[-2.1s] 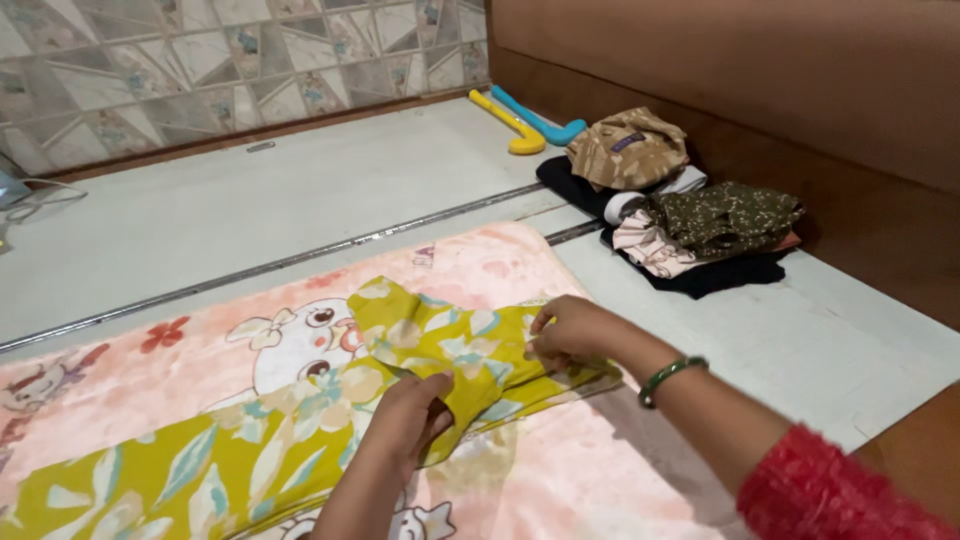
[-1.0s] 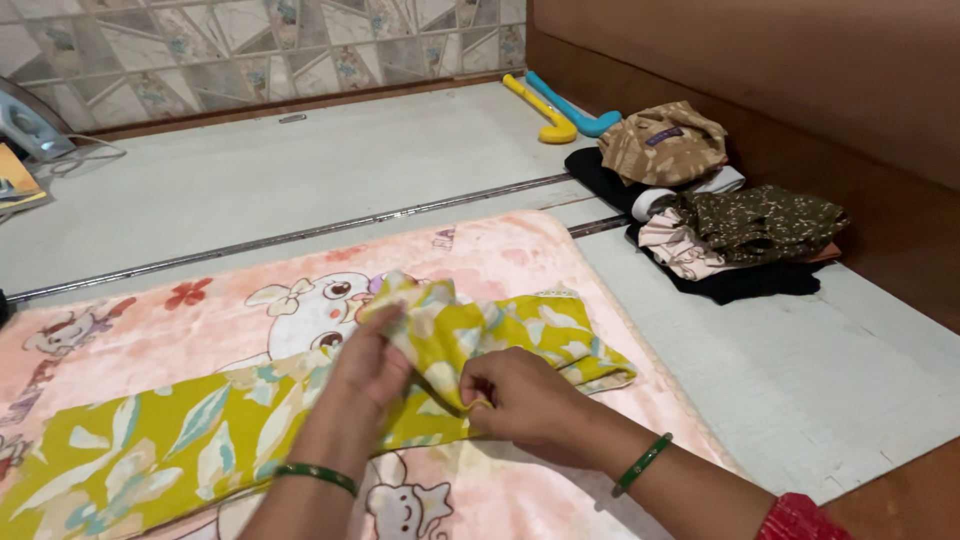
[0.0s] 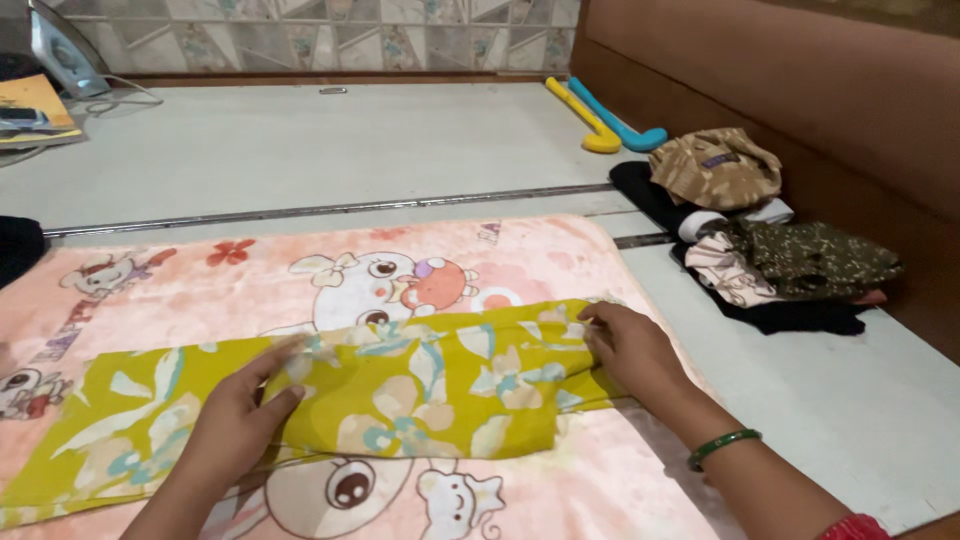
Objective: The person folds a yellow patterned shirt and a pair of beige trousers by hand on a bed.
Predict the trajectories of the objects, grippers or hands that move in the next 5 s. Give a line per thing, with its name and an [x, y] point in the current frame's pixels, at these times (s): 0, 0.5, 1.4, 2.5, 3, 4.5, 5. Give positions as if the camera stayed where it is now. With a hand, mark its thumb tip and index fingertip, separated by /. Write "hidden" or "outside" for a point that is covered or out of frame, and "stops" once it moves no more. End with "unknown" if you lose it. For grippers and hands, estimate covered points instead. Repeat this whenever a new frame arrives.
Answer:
yellow patterned shirt: [338, 397] [320, 394] [353, 390] [365, 389] [387, 388] [418, 387] [487, 372]
left hand: [300, 389]/[289, 340] [270, 387]/[265, 357] [272, 389]/[254, 346] [372, 408]/[341, 350] [353, 409]/[321, 355] [158, 360]/[132, 350] [320, 365]/[337, 361]
right hand: [588, 334]/[587, 317] [532, 301]/[533, 290] [506, 425]/[498, 407] [531, 335]/[551, 295] [439, 405]/[454, 337] [434, 421]/[444, 359] [434, 423]/[444, 361]

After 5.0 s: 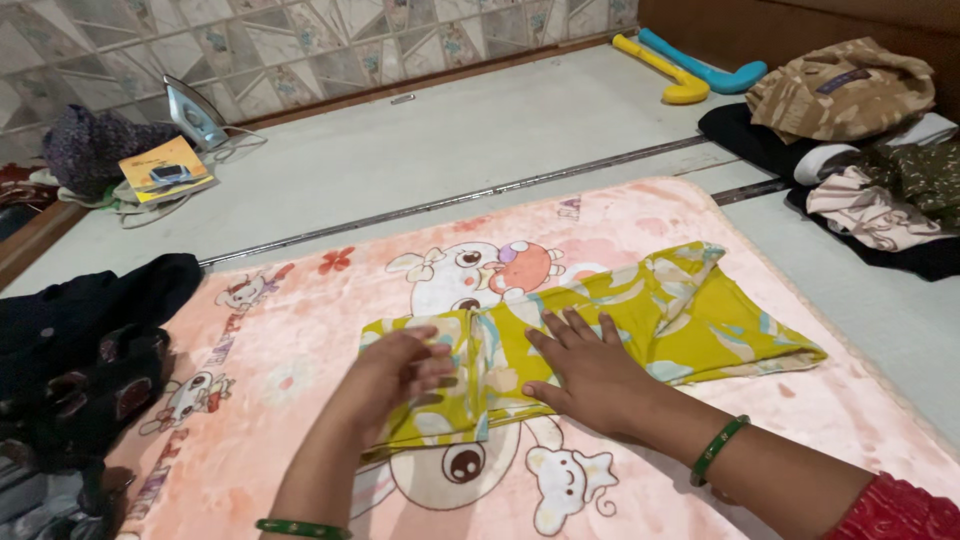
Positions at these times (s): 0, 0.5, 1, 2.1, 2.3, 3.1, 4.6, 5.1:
yellow patterned shirt: [578, 337] [565, 335] [556, 336] [562, 338] [559, 337] [561, 337] [642, 315] [644, 316]
left hand: [420, 340]/[435, 336] [499, 429]/[458, 386] [490, 394]/[452, 379] [476, 403]/[457, 339] [479, 403]/[459, 339] [381, 346]/[360, 330] [620, 407]/[599, 334] [602, 401]/[601, 342]
right hand: [529, 388]/[533, 330] [532, 389]/[536, 330] [529, 388]/[534, 330] [529, 388]/[534, 330] [529, 387]/[526, 330] [500, 448]/[475, 381] [698, 291]/[691, 277] [736, 310]/[732, 292]

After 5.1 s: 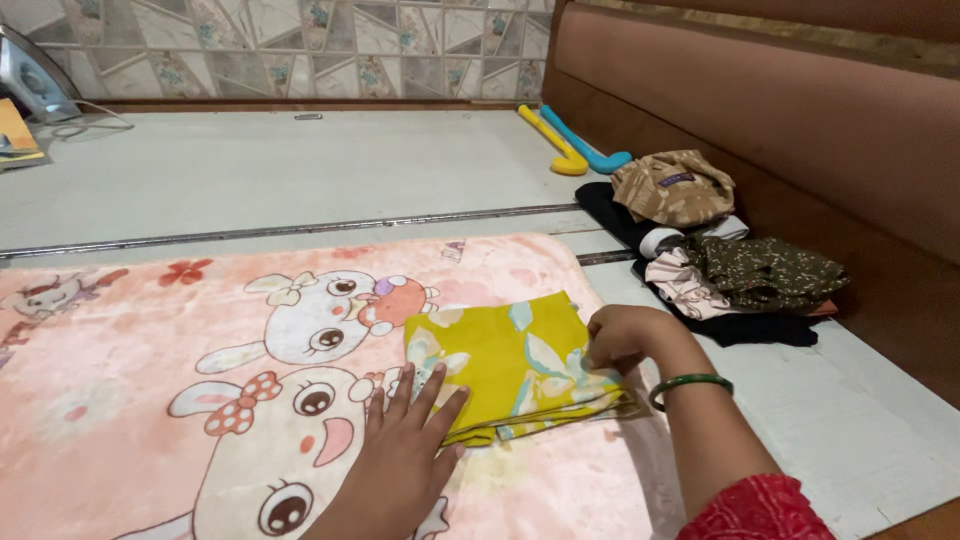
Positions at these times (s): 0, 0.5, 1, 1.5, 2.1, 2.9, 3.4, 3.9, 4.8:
yellow patterned shirt: [510, 364] [500, 373] [494, 380] [495, 369] [498, 356] [520, 437] [513, 394] [638, 342] [770, 236]
left hand: [459, 451]/[464, 389] [481, 476]/[482, 407] [428, 415]/[404, 381] [461, 435]/[462, 387] [458, 401]/[457, 358] [403, 380]/[409, 395] unknown
right hand: [590, 362]/[590, 345] [462, 371]/[466, 322] [471, 361]/[478, 312] [497, 375]/[496, 322] [586, 394]/[565, 362] [588, 350]/[582, 363] [563, 417]/[546, 405] [673, 333]/[665, 324] [730, 256]/[755, 227]

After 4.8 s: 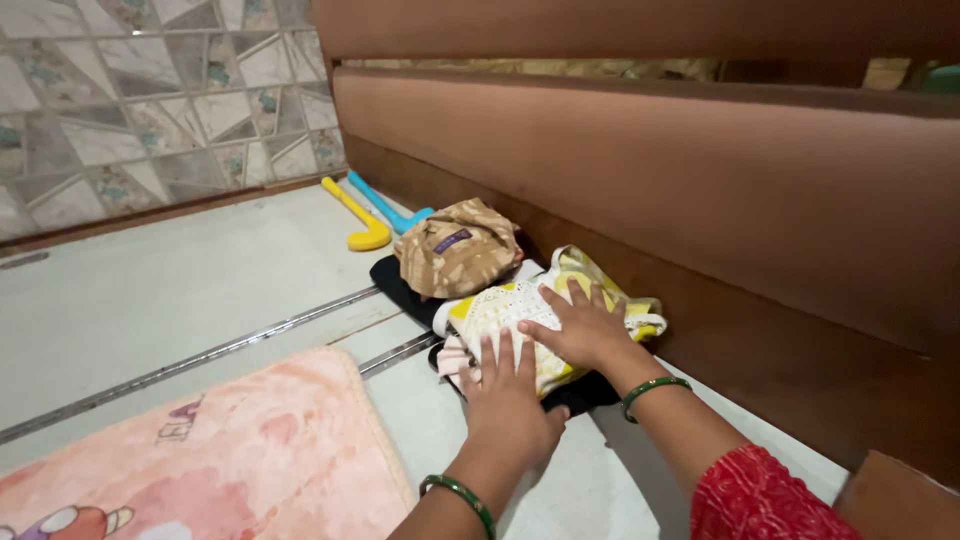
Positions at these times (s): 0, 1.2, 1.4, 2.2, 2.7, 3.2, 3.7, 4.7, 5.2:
yellow patterned shirt: [540, 315] [520, 338] stops
left hand: [563, 419]/[522, 338] outside outside unknown
right hand: [523, 332]/[545, 286] outside outside unknown

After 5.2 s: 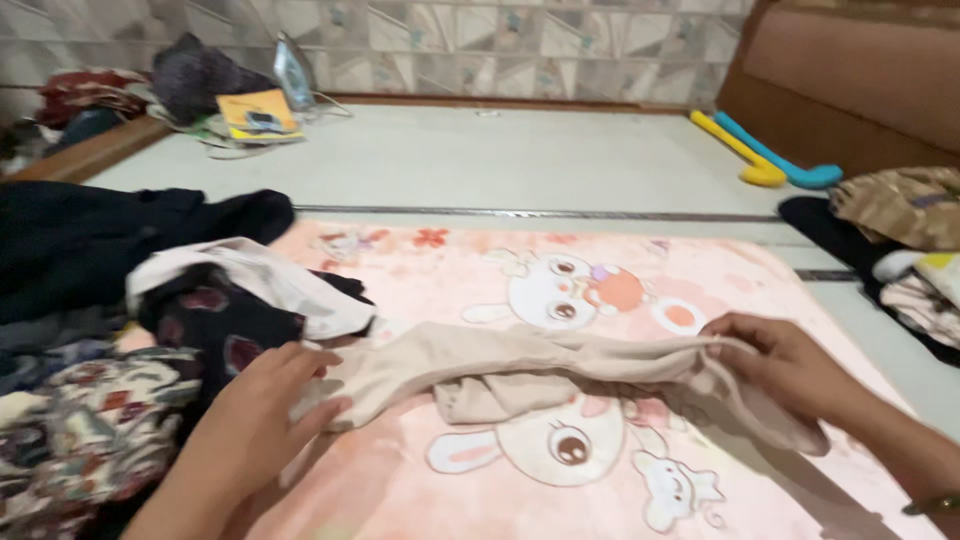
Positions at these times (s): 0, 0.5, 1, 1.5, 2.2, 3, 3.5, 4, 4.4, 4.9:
beige trousers: [510, 368] [546, 363] [598, 334] [587, 348] [555, 381] [559, 363] [567, 369] [564, 383] [565, 393] [553, 396]
left hand: [339, 404]/[334, 362] [349, 378]/[335, 387] [571, 210]/[575, 155] [501, 394]/[478, 346] [423, 315]/[398, 289] [557, 477]/[553, 435] [548, 497]/[561, 476] [551, 500]/[567, 513] [540, 428]/[544, 423] [448, 381]/[417, 354]
right hand: [713, 347]/[702, 346] [710, 414]/[694, 365] [783, 346]/[746, 336] [741, 400]/[735, 357] [745, 364]/[752, 355] [753, 388]/[755, 332] [784, 339]/[806, 326] [798, 359]/[795, 331] [801, 360]/[801, 308] [651, 527]/[591, 496]

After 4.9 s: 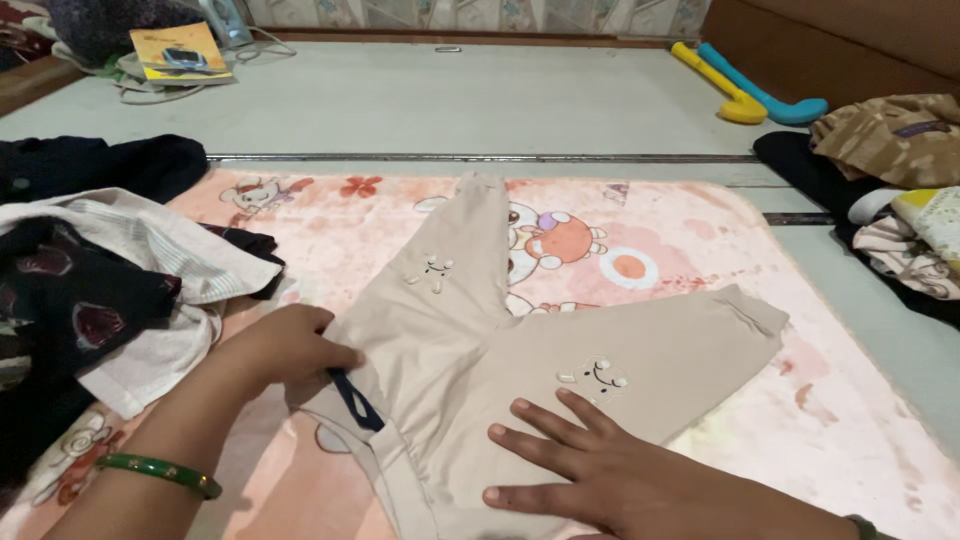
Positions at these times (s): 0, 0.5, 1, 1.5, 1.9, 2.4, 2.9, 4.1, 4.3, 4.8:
left hand: [356, 362]/[330, 331] [388, 346]/[384, 305] [411, 416]/[421, 387] [398, 390]/[326, 339] [386, 389]/[365, 380] [427, 387]/[407, 386] [392, 405]/[361, 342] [473, 486]/[506, 372] [475, 494]/[506, 372] [496, 531]/[505, 374]
right hand: [551, 538]/[487, 501] outside/[485, 519] outside/[491, 522] outside/[492, 525] outside/[489, 529] outside/[494, 526] outside/[496, 528] [634, 414]/[617, 340] [696, 353]/[690, 295] [527, 474]/[507, 379]

